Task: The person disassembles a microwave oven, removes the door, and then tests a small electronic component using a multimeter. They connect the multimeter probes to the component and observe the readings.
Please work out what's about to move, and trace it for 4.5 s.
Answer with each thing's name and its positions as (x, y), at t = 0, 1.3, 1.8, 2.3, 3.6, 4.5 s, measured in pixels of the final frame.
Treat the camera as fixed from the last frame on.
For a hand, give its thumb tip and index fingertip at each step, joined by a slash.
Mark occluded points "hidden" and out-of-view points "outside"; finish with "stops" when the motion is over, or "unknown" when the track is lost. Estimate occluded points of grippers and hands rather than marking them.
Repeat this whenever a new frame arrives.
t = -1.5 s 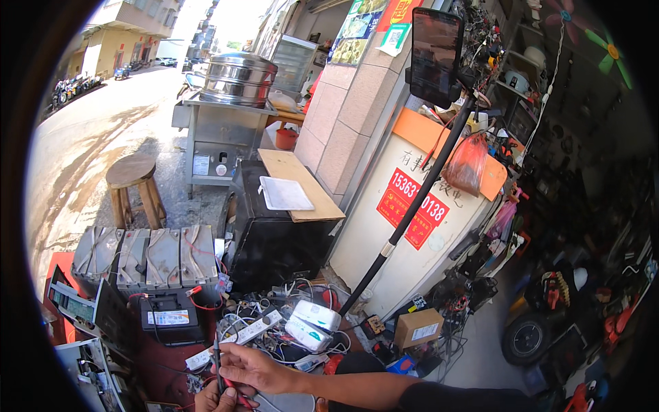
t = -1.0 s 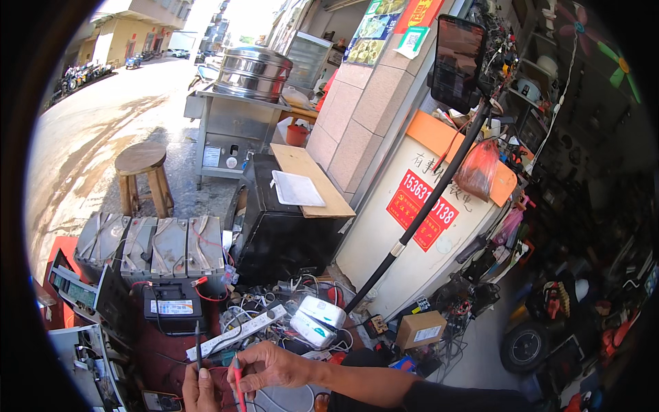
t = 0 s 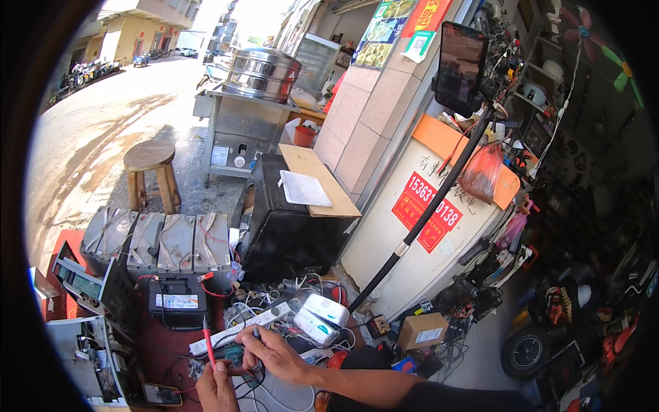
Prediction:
red multimeter probe: (210, 348) (218, 337) (259, 364) (119, 328) (199, 341) (218, 361)
black multimeter probe: (256, 336) (260, 357) (251, 357) (267, 361) (264, 398) (212, 348)
left hand: (219, 363)/(227, 361) (224, 348)/(231, 348) (268, 368)/(259, 359) (130, 321)/(137, 325) (215, 351)/(205, 357) (232, 364)/(230, 384)
right hand: (242, 333)/(235, 339) (266, 345)/(255, 340) (260, 334)/(256, 337) (262, 352)/(260, 349) (266, 385)/(258, 383) (355, 179)/(396, 140)

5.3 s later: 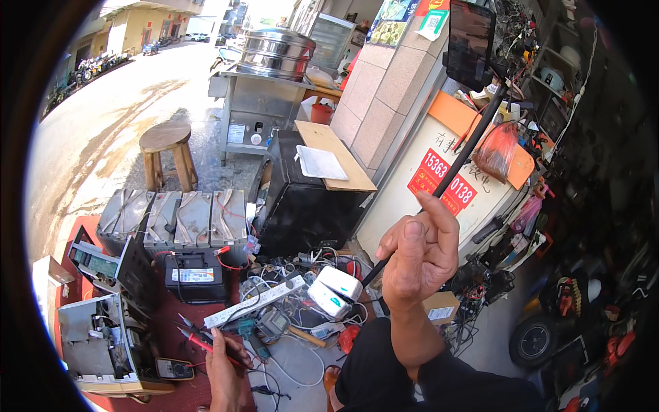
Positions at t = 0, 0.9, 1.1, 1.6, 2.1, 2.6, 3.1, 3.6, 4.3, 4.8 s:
red multimeter probe: (201, 342) (210, 348) (208, 347) (209, 342) (229, 341) (242, 333) (266, 333) (268, 322) (230, 385) (288, 334)
black multimeter probe: (201, 333) hidden hidden (213, 337) (234, 337) (248, 339) (261, 334) (275, 329) hidden hidden
left hand: (210, 329)/(232, 349) (230, 339)/(241, 344) (233, 338)/(241, 337) (228, 336)/(238, 343) (247, 347)/(248, 339) (254, 354)/(260, 340) (283, 369)/(268, 359) (278, 393)/(266, 375) (282, 403)/(275, 387) (281, 400)/(268, 390)
right hand: (408, 225)/(424, 188) (222, 355)/(217, 355) (228, 370)/(224, 377) (277, 359)/(271, 350) (263, 354)/(243, 338) (256, 350)/(245, 337) (264, 329)/(266, 321) (260, 326)/(255, 317) (221, 388)/(219, 381) (281, 338)/(281, 332)

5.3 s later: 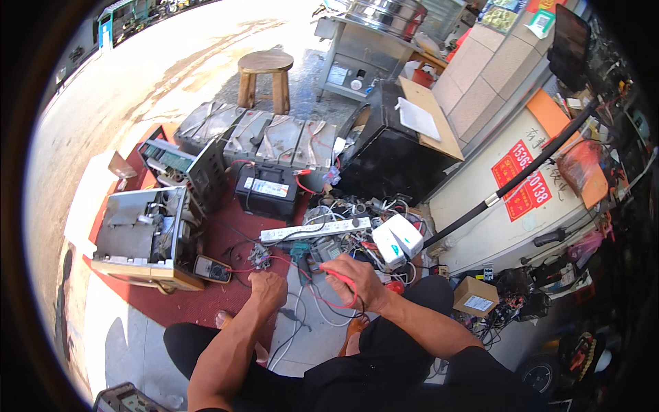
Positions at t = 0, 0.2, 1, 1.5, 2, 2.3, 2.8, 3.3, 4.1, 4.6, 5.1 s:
red multimeter probe: (338, 275) (372, 278) (341, 317) (347, 300) (335, 319) (345, 285) (371, 261) (363, 220) (336, 195) (298, 278) (235, 276)
black multimeter probe: (340, 282) hidden hidden hidden hidden hidden (364, 263) (346, 235) (330, 208) (297, 285) (232, 284)
grey metal magnetron: (327, 250) (327, 250) (327, 250) (327, 251) (325, 250) (318, 258) (274, 229) (261, 179) (270, 182) (240, 317) (139, 313)
left hand: (279, 292)/(276, 290) (275, 299)/(273, 279) (281, 292)/(279, 290) (346, 263)/(314, 261) (345, 254)/(314, 255) (330, 262)/(305, 258) (254, 239)/(264, 217) (225, 182)/(246, 163) (259, 200)/(273, 177) (252, 322)/(245, 303) (151, 343)/(143, 300)
right hand: (330, 279)/(327, 267) (363, 281)/(364, 265) (333, 322)/(326, 309) (341, 307)/(334, 291) (338, 328)/(318, 312) (340, 296)/(333, 276) (363, 263)/(358, 247) (371, 221)/(352, 214) (351, 192)/(332, 189) (302, 273)/(297, 273) (233, 270)/(229, 274)

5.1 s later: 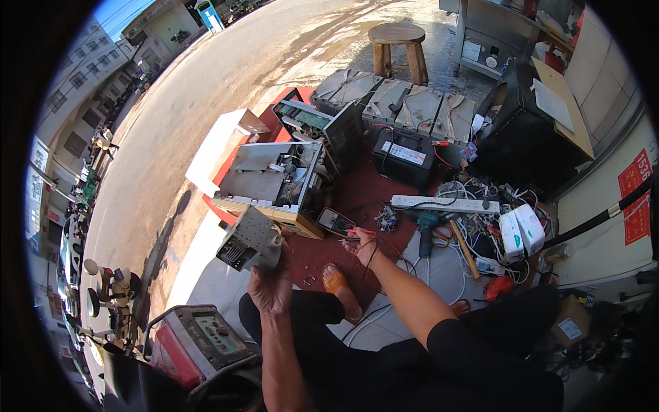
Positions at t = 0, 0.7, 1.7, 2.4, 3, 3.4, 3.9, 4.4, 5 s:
red multimeter probe: (357, 233) (355, 231) (426, 218) (444, 235) (405, 216) (401, 213) (402, 213) (398, 199) (333, 169)
black multimeter probe: (352, 240) (350, 238) (414, 223) (439, 244) hidden hidden hidden (382, 209) (324, 183)
grey metal magnetron: (250, 240) (234, 167) (227, 155) (235, 150) (235, 152) (231, 155) (233, 154) (258, 151) (257, 152)
left hand: (252, 269)/(258, 232) (206, 187)/(233, 156) (200, 179)/(224, 145) (204, 175)/(221, 142) (215, 170)/(237, 138) (213, 172)/(237, 141) (205, 176)/(236, 142) (227, 169)/(264, 137) (222, 175)/(262, 137)
right hand: (356, 226)/(351, 229) (355, 226)/(351, 227) (419, 216)/(419, 211) (441, 234)/(440, 234) (404, 213)/(404, 213) (398, 211)/(399, 211) (398, 210)/(399, 211) (402, 207)/(396, 191) (345, 169)/(331, 163)

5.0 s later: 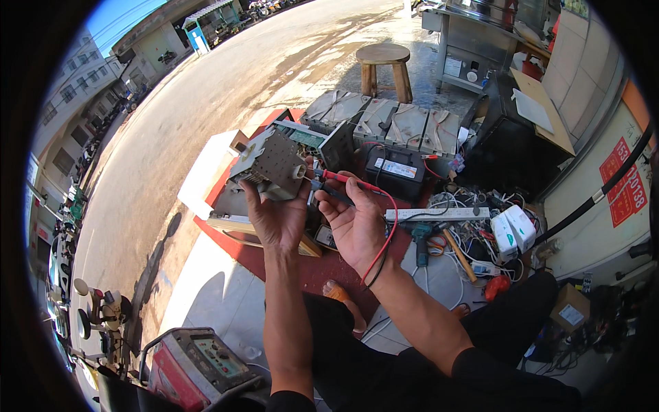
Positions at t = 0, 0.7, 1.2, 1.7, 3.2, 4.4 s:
red multimeter probe: (343, 179) (334, 174) (335, 173) (356, 165) (332, 169) (338, 169)
black multimeter probe: (335, 193) (330, 187) (333, 185) (362, 179) (331, 183) (334, 179)
right hand: (355, 178)/(341, 173) (350, 173)/(336, 172) (352, 173)/(339, 173) (368, 171)/(361, 165) (347, 171)/(333, 161) (351, 168)/(334, 161)

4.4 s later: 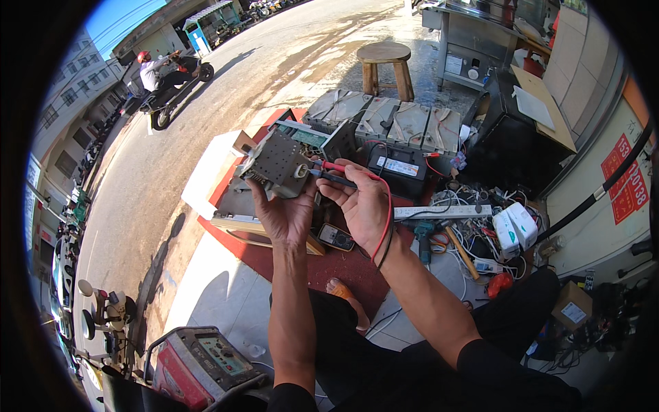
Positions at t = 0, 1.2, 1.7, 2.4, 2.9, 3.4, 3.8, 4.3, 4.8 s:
black multimeter probe: (336, 178) (326, 193) (326, 192) (322, 191) (322, 190) (322, 189) (333, 179) stops
right hand: (352, 167)/(335, 161) (335, 179)/(330, 169) (337, 178)/(331, 168) (333, 179)/(327, 169) (333, 179)/(327, 169) (334, 178)/(328, 167) (359, 165)/(341, 159) (352, 163)/(336, 161) (354, 162)/(336, 163)

